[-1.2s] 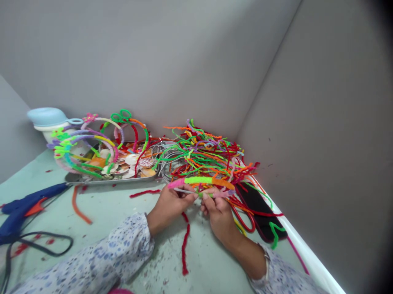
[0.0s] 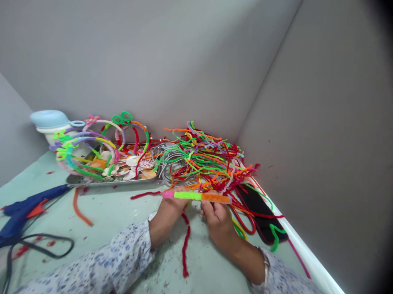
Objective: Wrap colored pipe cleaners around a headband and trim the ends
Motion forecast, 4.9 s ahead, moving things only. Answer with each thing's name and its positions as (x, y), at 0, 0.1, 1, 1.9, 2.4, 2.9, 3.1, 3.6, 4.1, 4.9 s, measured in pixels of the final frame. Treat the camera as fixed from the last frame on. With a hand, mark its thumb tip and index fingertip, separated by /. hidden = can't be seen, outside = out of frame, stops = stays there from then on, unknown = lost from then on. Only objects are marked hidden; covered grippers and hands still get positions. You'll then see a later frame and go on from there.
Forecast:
multicolored wrapped headband: (198, 197) (197, 197) (205, 185) (202, 181) (200, 179) (200, 182) (200, 180) (203, 182) (204, 184) (197, 176)
left hand: (193, 194)/(190, 203) (191, 195)/(188, 205) (198, 194)/(199, 191) (195, 192)/(199, 194) (193, 194)/(196, 199) (192, 195)/(189, 205) (193, 196)/(190, 204) (197, 200)/(198, 204) (200, 199)/(198, 205) (192, 199)/(190, 207)
right hand: (203, 199)/(201, 209) (203, 200)/(201, 210) (204, 192)/(203, 202) (205, 194)/(203, 198) (205, 195)/(202, 199) (204, 194)/(201, 199) (204, 196)/(201, 200) (205, 193)/(203, 199) (204, 194)/(202, 200) (203, 200)/(200, 206)

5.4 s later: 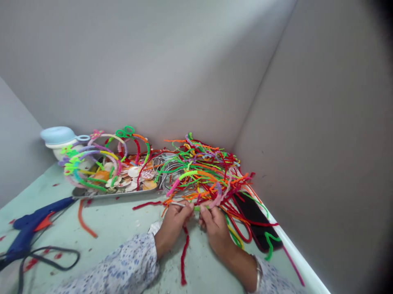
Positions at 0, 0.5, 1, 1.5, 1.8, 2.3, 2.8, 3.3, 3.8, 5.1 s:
multicolored wrapped headband: (198, 173) (193, 186) (188, 192) (201, 168) (200, 167) (199, 166) (198, 167) (197, 169) (200, 170) (193, 188)
short lime green pipe cleaner: (196, 208) (193, 209) (194, 216) (197, 210) (199, 210) (199, 210) (201, 210) (201, 210) (185, 224) hidden
left hand: (193, 203)/(191, 218) (190, 206)/(188, 217) (191, 208)/(187, 218) (195, 205)/(194, 204) (200, 210)/(198, 207) (198, 208)/(196, 209) (201, 212)/(200, 209) (201, 212)/(200, 209) (191, 202)/(189, 205) (193, 206)/(191, 213)
right hand: (202, 206)/(199, 214) (198, 209)/(193, 214) (198, 217)/(191, 217) (204, 205)/(201, 212) (203, 205)/(201, 214) (202, 205)/(201, 215) (204, 204)/(201, 214) (204, 204)/(202, 215) (206, 202)/(205, 213) (201, 212)/(196, 214)

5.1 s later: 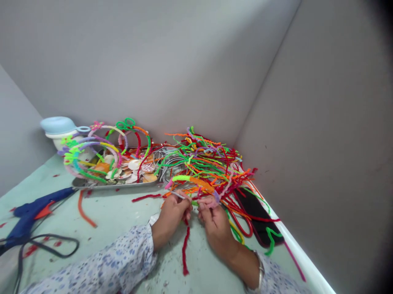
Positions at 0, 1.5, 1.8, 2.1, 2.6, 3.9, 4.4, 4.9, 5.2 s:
multicolored wrapped headband: (193, 180) (232, 158) (249, 147) (270, 132) (218, 153) (204, 164) (206, 162) (205, 160) (200, 162)
long pink pipe cleaner: hidden hidden hidden (191, 244) (189, 238) stops
left hand: (194, 199)/(191, 205) outside outside (211, 216)/(206, 217) (198, 194)/(197, 186) (192, 192)/(191, 197) (184, 182)/(187, 189) (193, 192)/(192, 196) (194, 192)/(191, 197)
right hand: (202, 205)/(197, 207) (222, 188)/(219, 190) (236, 179)/(230, 181) (249, 172)/(245, 174) (215, 190)/(212, 192) (207, 196)/(205, 197) (211, 196)/(210, 200) (207, 196)/(205, 198) (215, 191)/(210, 192)

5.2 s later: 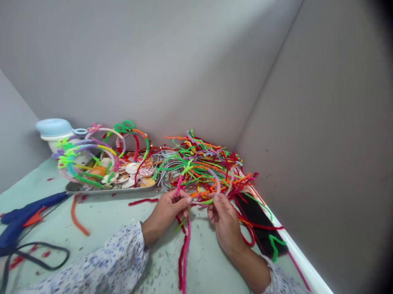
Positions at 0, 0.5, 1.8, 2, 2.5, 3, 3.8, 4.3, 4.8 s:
multicolored wrapped headband: (200, 166) (200, 163) (224, 157) (220, 157) (220, 158) (207, 163) (207, 253) (197, 233) (191, 198)
long pink pipe cleaner: (187, 245) (187, 245) (186, 241) (185, 243) (186, 250) (184, 251) (185, 254) (183, 253) (182, 256)
left hand: (193, 198)/(190, 203) (199, 205)/(194, 203) (185, 196)/(183, 193) (188, 204)/(186, 195) (198, 214)/(201, 208) (196, 203)/(195, 202) (196, 205)/(196, 207) (192, 205)/(191, 213) (189, 204)/(184, 215)
right hand: (215, 196)/(209, 198) (209, 203)/(204, 202) (218, 196)/(216, 196) (215, 197)/(213, 198) (213, 198)/(212, 197) (206, 203)/(204, 203) (200, 205)/(200, 207) (198, 206)/(200, 204) (197, 216)/(188, 206)

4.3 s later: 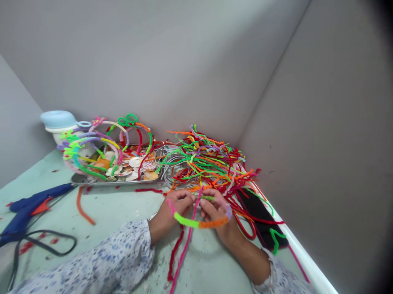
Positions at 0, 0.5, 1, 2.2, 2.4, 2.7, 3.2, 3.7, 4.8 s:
multicolored wrapped headband: (200, 225) (194, 191) (194, 175) (193, 185) (190, 178) (190, 168) (193, 164) (197, 161) (199, 162)
long pink pipe cleaner: (187, 243) (185, 246) (215, 245) (229, 247) (229, 250) (226, 251) (221, 253) (219, 255) (219, 251)
left hand: (195, 198)/(194, 205) (192, 197)/(187, 207) (194, 195)/(192, 203) (195, 192)/(190, 204) (195, 192)/(188, 203) (196, 195)/(188, 204) (199, 196)/(193, 197) (197, 197)/(199, 199) (199, 200)/(200, 199)
right hand: (201, 199)/(203, 197) (200, 209)/(192, 199) (205, 202)/(203, 200) (198, 209)/(196, 205) (200, 209)/(197, 204) (205, 198)/(205, 195) (203, 198)/(204, 198) (205, 198)/(205, 198) (207, 198)/(207, 198)

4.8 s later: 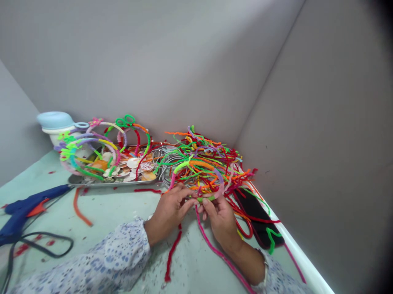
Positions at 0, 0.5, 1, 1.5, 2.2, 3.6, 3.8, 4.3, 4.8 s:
multicolored wrapped headband: (196, 163) (198, 160) (200, 156) (202, 156) (204, 157) (214, 205) (214, 208) (223, 192) (211, 193)
long pink pipe cleaner: (216, 251) (223, 250) (225, 255) (228, 260) (234, 265) (228, 259) (234, 248) (206, 206) (209, 203)
left hand: (196, 200)/(198, 199) (195, 201)/(199, 200) (195, 201)/(198, 201) (195, 203)/(198, 203) (193, 202)/(198, 203) (201, 211)/(200, 210) (199, 212)/(199, 211) (198, 210)/(205, 211) (197, 210)/(197, 218)
right hand: (204, 198)/(204, 198) (204, 199)/(203, 199) (205, 199)/(204, 201) (207, 201)/(203, 203) (199, 204)/(201, 201) (207, 205)/(201, 205) (204, 209)/(200, 206) (210, 211)/(207, 216) (209, 215)/(211, 221)

